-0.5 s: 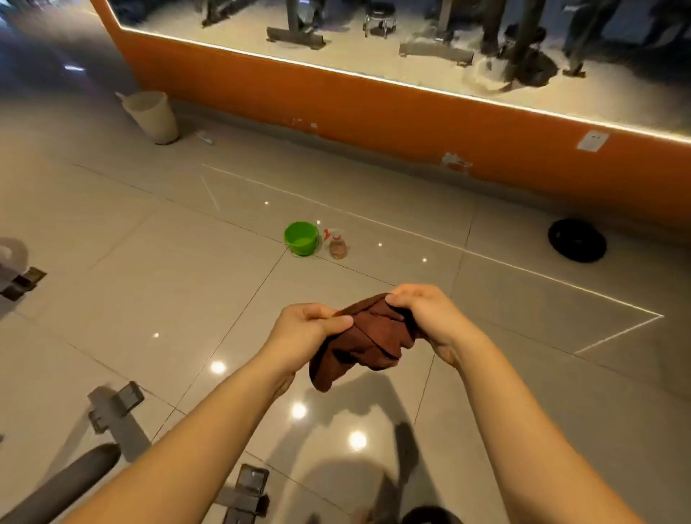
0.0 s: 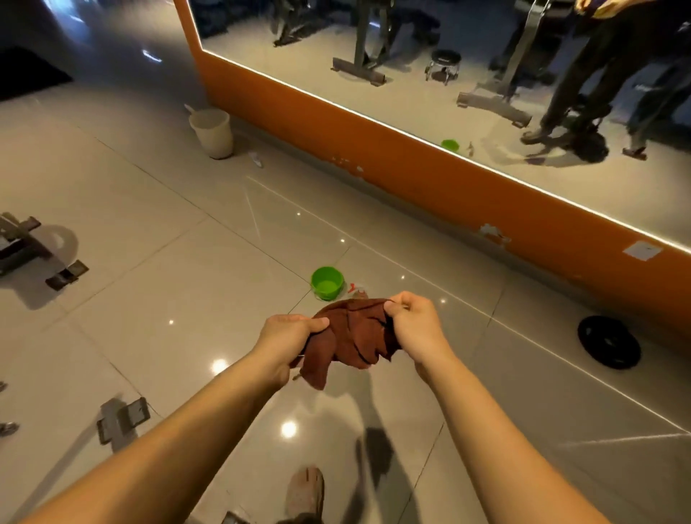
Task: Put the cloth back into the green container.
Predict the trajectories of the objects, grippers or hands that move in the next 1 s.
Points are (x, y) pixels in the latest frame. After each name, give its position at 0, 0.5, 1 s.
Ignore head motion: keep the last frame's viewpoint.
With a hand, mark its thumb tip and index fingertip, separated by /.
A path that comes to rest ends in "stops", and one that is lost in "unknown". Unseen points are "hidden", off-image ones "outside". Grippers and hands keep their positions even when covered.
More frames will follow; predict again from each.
dark brown cloth: (351, 335) (328, 216) (328, 220)
left hand: (329, 325)/(323, 330) (317, 207)/(329, 204) (327, 213)/(319, 220)
right hand: (389, 305)/(385, 314) (330, 210)/(333, 206) (339, 213)/(336, 213)

